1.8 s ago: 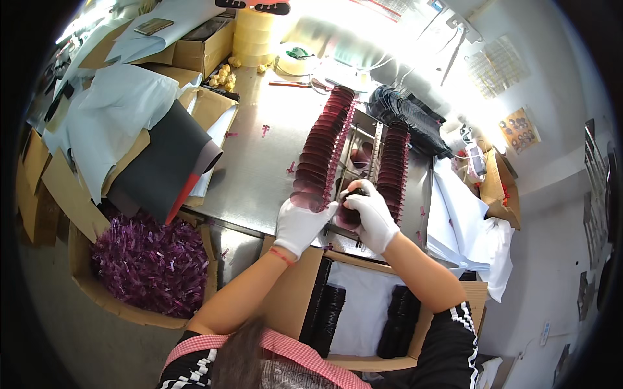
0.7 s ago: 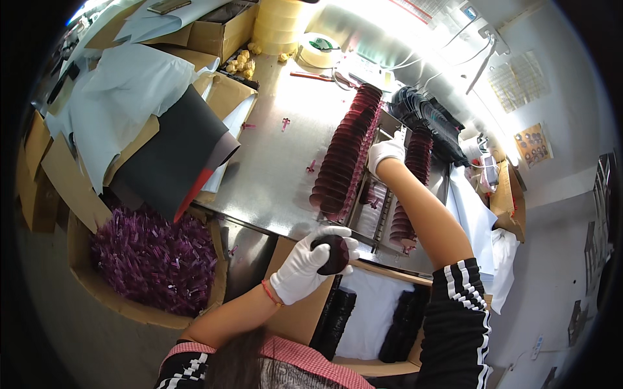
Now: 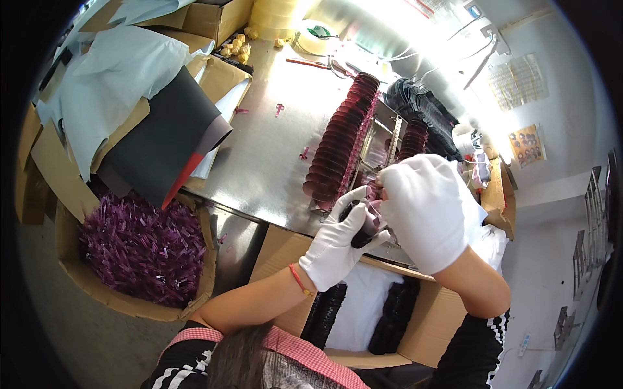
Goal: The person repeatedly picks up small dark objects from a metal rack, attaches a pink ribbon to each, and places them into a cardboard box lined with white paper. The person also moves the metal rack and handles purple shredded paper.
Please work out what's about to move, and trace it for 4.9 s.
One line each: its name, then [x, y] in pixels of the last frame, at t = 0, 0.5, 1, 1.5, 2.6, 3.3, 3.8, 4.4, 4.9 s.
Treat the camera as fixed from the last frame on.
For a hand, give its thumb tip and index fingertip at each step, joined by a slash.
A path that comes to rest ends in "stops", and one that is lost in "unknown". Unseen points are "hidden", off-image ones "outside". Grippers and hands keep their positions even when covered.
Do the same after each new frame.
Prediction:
metal lens rack: [380, 160] [380, 160] [380, 160] [380, 160] [380, 160] [392, 182] [454, 180] [456, 177] [463, 178]
stack of dark lenses: [359, 224] [344, 225] [340, 232] [343, 245] [305, 227] [320, 222] [394, 164] [415, 156] [426, 158]
bunch of dark red lenses: [340, 139] [340, 139] [340, 139] [340, 139] [340, 139] [340, 139] [397, 86] [427, 84] [439, 90]
left hand: [359, 208]/[364, 190] [327, 223]/[346, 184] [329, 247]/[342, 179] [348, 257]/[344, 210] [321, 235]/[319, 214] [328, 241]/[339, 228] [415, 148]/[425, 149] [431, 122]/[444, 135] [450, 125]/[460, 139]
right hand: [387, 189]/[391, 185] [396, 144]/[396, 141] [360, 257]/[344, 206] [362, 239]/[381, 248] [385, 147]/[390, 138] [394, 302]/[384, 293] [393, 201]/[393, 195] [394, 162]/[394, 158] [363, 181]/[364, 173]

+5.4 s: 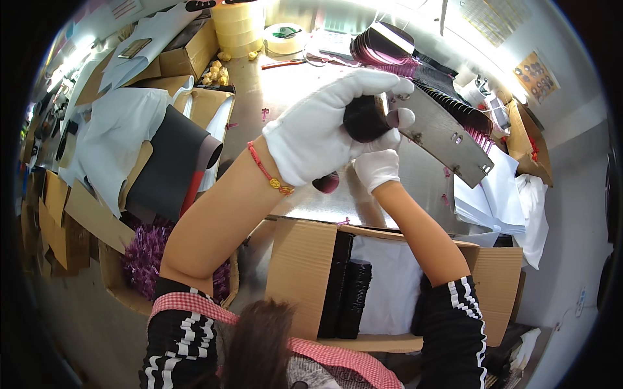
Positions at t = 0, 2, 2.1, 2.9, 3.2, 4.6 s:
metal lens rack: [438, 124] [369, 149] stops
stack of dark lenses: [368, 118] [254, 313] [254, 313] [241, 305] [224, 298] [240, 308]
bunch of dark red lenses: [384, 46] [324, 118] stops
tinted lens with pink clip: hidden [255, 321] [254, 321] [264, 292] [261, 263] [266, 156]
left hand: [376, 80]/[404, 80] [235, 306]/[269, 270] [236, 308]/[269, 268] [216, 304]/[253, 258] [201, 294]/[230, 259] [218, 309]/[266, 260]
right hand: [361, 156]/[363, 156] [281, 314]/[280, 294] [278, 314]/[278, 293] [283, 283]/[272, 261] [278, 246]/[275, 220] [258, 322]/[248, 285]

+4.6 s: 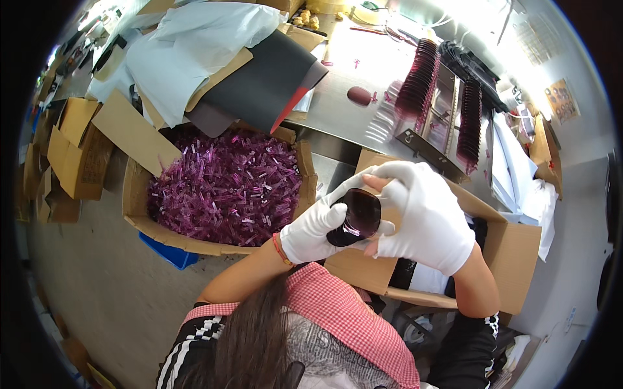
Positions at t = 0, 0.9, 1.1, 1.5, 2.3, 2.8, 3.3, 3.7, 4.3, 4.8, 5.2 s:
stack of dark lenses: [353, 217] [388, 273] [393, 274] [394, 275] [446, 244] [467, 228] [463, 226] [463, 223] [470, 224] stops
left hand: [343, 208]/[376, 174] [388, 253]/[413, 239] [398, 282]/[419, 241] [394, 252]/[416, 251] [445, 224]/[445, 227] [449, 226]/[455, 213] [449, 231]/[450, 217] [458, 236]/[454, 214] [467, 229]/[463, 219] [382, 117]/[376, 86] [405, 89]/[392, 74]
right hand: [371, 233]/[377, 186] [395, 291]/[406, 252] [399, 289]/[409, 254] [417, 294]/[416, 262] [442, 250]/[449, 238] [470, 231]/[479, 219] [470, 223]/[474, 221] [469, 222]/[471, 221] [489, 226]/[491, 225] [410, 155]/[421, 147] [407, 157]/[421, 160]

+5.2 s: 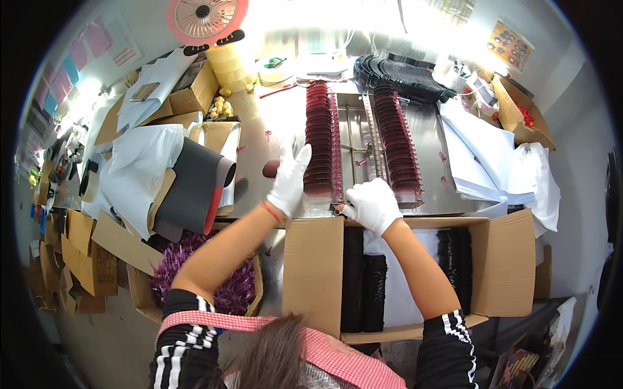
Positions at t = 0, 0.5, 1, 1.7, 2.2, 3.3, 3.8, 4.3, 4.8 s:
metal lens rack: [362, 148] [366, 148] [369, 148] [370, 148] [378, 146] stops
bunch of dark red lenses: [317, 139] [319, 115] [321, 105] [328, 135] [338, 137] [336, 138] [344, 165] [364, 182] [234, 255]
left hand: [302, 148]/[296, 133] [329, 131]/[305, 122] [334, 113]/[310, 104] [332, 85]/[321, 79] [337, 78]/[335, 81] [346, 119]/[344, 115] [357, 164]/[355, 153] [365, 194]/[369, 175] [212, 243]/[228, 234]
right hand: [338, 207]/[356, 203] [337, 210]/[356, 208] [344, 213]/[361, 210] [347, 217]/[363, 212] [354, 219]/[370, 213] [351, 200]/[367, 154] [351, 195]/[368, 152] [359, 188]/[376, 147] [351, 186]/[352, 177]

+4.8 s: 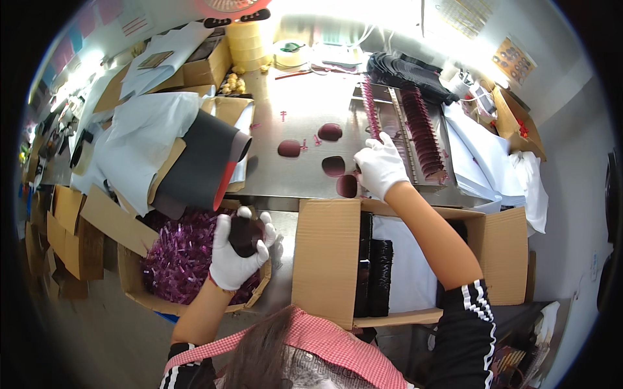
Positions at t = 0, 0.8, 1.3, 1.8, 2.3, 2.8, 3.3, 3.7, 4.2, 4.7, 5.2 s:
bunch of dark red lenses: [245, 234] [257, 243] [271, 256] [234, 262] [252, 281] [257, 261] [279, 227] [278, 216] [282, 226] [291, 214] [276, 203]
dark red tinted lens: [334, 166] [334, 166] [334, 166] [334, 166] [334, 166] [334, 166] [334, 166] [334, 166] [336, 166] [290, 208] hidden
dark red tinted lens: [347, 186] [347, 186] [347, 186] [347, 186] [347, 186] [346, 184] [333, 180] [299, 205] hidden hidden hidden
left hand: [225, 220]/[243, 210] [248, 246]/[253, 221] [246, 256]/[264, 220] [233, 262]/[218, 225] [224, 277]/[254, 235] [245, 261]/[263, 239] [268, 215]/[288, 206] [267, 221]/[269, 180] [264, 213]/[281, 203] [267, 192]/[293, 187] [263, 194]/[279, 180]
right hand: [363, 172]/[365, 164] [317, 197]/[301, 167] [279, 237]/[280, 226] [235, 251]/[221, 226] [266, 290]/[239, 264] [345, 189]/[354, 178] [338, 180]/[335, 171] [303, 197]/[300, 190] [336, 174]/[342, 161] [304, 197]/[297, 177] [334, 141]/[340, 131]

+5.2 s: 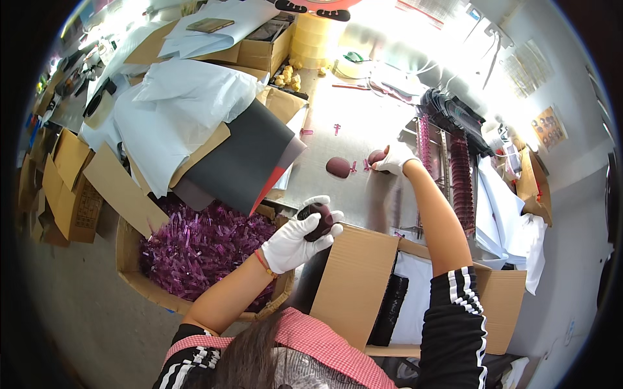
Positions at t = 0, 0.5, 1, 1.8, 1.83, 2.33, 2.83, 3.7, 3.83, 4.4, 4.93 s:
bunch of dark red lenses: [315, 222] [313, 218] [311, 234] [296, 246] [298, 249] [315, 290] [260, 300] [375, 303] [392, 308] [401, 264] [392, 263]
tinted lens with pink clip: [339, 167] [339, 167] [339, 167] [316, 224] [309, 239] [322, 287] hidden hidden hidden hidden hidden
dark red tinted lens: [378, 159] [346, 206] [322, 228] hidden hidden hidden hidden hidden hidden hidden hidden
left hand: [309, 212]/[327, 200] [324, 219]/[328, 199] [321, 246]/[319, 209] [281, 225]/[312, 218] [284, 229]/[316, 221] [306, 278]/[336, 258] [249, 288]/[264, 277] [379, 278]/[392, 289] [405, 289]/[411, 294] [399, 279]/[403, 263] [411, 263]/[401, 262]
right hand: [376, 168]/[383, 158] [350, 230]/[341, 197] [334, 223]/[329, 207] [318, 214]/[312, 207] [314, 231]/[306, 222] [327, 277]/[326, 263] [364, 274]/[365, 265] [406, 302]/[406, 297] [404, 304]/[406, 302] [416, 273]/[407, 264] [401, 271]/[398, 259]

